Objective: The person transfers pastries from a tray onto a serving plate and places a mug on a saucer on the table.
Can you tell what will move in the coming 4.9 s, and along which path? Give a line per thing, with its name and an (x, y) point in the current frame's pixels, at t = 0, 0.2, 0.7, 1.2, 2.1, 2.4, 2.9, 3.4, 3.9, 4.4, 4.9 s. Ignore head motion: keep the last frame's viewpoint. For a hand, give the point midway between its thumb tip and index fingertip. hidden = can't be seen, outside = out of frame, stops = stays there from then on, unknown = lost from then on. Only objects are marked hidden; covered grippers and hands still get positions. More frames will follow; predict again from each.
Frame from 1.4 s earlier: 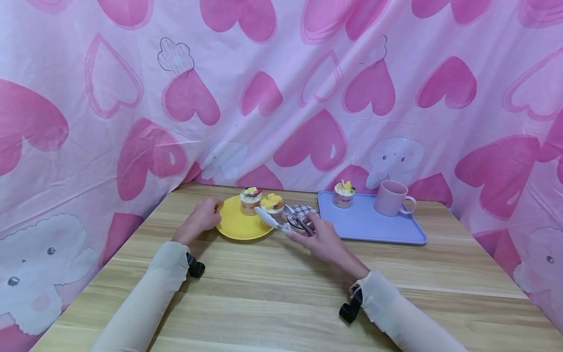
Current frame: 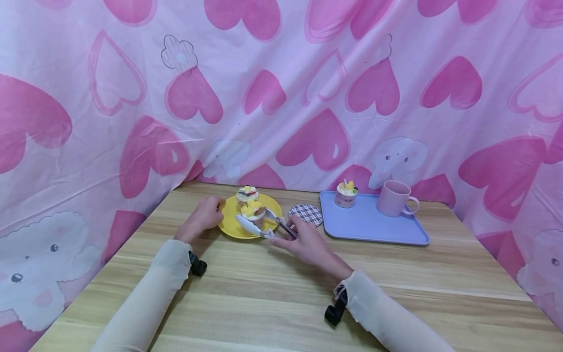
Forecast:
white and metal tongs: (273, 229) (275, 230) (285, 232) (285, 234) (274, 232) (275, 233) (289, 230) (302, 230) (311, 226) (320, 221) (335, 214)
cup pastry with yellow fruit topping: (253, 214) (253, 214) (255, 214) (251, 214) (239, 212) stops
right hand: (278, 237) (281, 238) (294, 242) (294, 244) (281, 242) (283, 242) (295, 237) (306, 238) (314, 234) (323, 226) (336, 220)

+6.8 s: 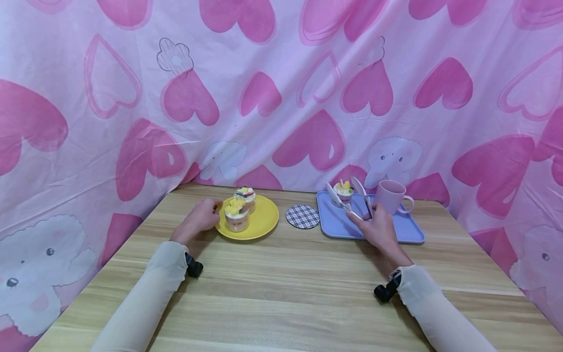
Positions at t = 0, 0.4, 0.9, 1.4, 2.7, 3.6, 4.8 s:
white and metal tongs: (355, 207) (355, 209) (355, 211) (355, 212) (356, 213) (355, 212) (346, 214)
cup pastry with yellow fruit and green leaf: (343, 194) (343, 194) (343, 194) (343, 194) (343, 194) (342, 193) (332, 194)

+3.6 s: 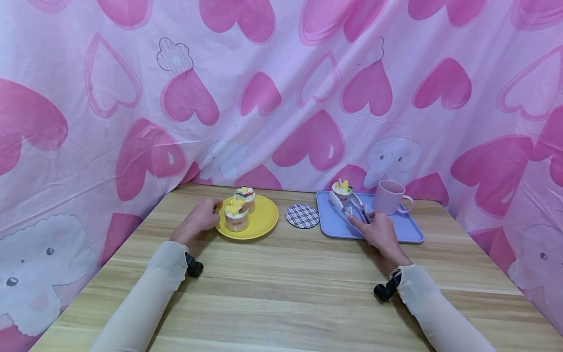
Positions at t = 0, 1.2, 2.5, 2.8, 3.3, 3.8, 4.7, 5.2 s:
white and metal tongs: (355, 212) (345, 213) (331, 215) (326, 216) (319, 217) (311, 220) (304, 225) (299, 226)
cup pastry with yellow fruit and green leaf: (341, 193) (331, 194) (314, 194) (309, 195) (300, 197) (290, 200) (281, 205) (276, 205)
right hand: (360, 220) (353, 219) (336, 221) (332, 222) (325, 224) (317, 227) (308, 233) (303, 233)

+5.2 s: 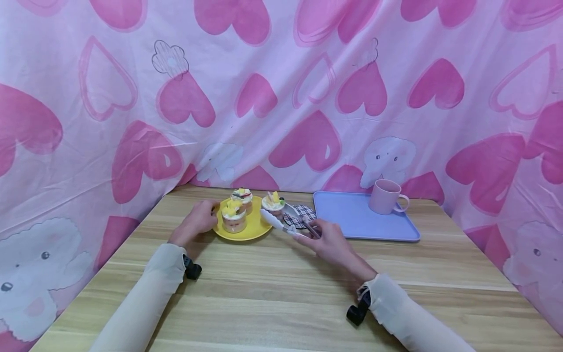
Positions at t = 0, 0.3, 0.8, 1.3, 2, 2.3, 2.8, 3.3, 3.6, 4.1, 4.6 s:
white and metal tongs: (296, 226) (292, 228) (285, 226) (281, 226) (284, 228) (289, 229) (298, 229) (304, 231) (312, 231) (333, 226) (349, 223)
cup pastry with yellow fruit and green leaf: (274, 205) (267, 206) (261, 207) stops
right hand: (300, 233) (296, 235) (289, 236) (286, 237) (291, 238) (295, 239) (304, 237) (309, 239) (317, 236) (335, 230) (353, 228)

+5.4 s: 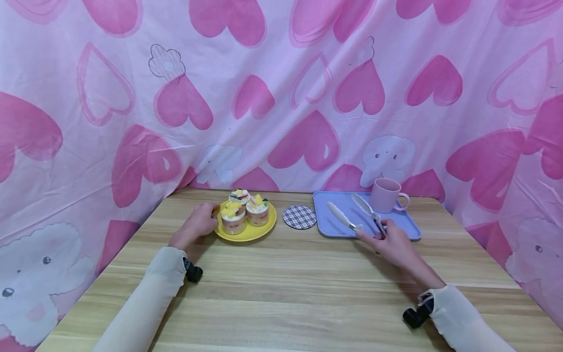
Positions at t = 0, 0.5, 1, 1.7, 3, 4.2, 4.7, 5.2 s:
white and metal tongs: (366, 224) (389, 228) (397, 236) (402, 243) (383, 213) stops
left hand: (216, 213) (216, 214) (217, 213) (216, 214) (271, 191) (298, 225) stops
right hand: (371, 231) (394, 236) (406, 240) (408, 247) (409, 196) unknown

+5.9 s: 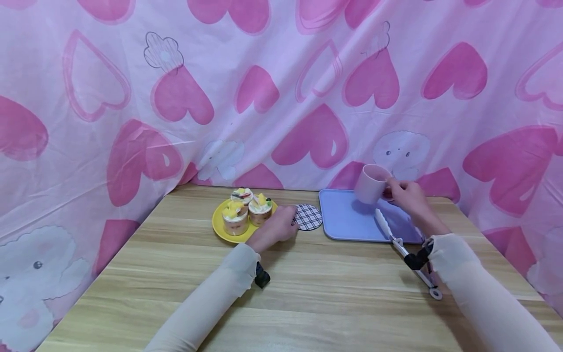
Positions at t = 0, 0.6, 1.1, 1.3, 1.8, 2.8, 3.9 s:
pink mug: (372, 184) (353, 186) (341, 190) (337, 191) (329, 195) (315, 200) (308, 204)
right hand: (390, 181) (369, 184) (357, 187) (353, 189) (345, 191) (331, 198) (323, 199)

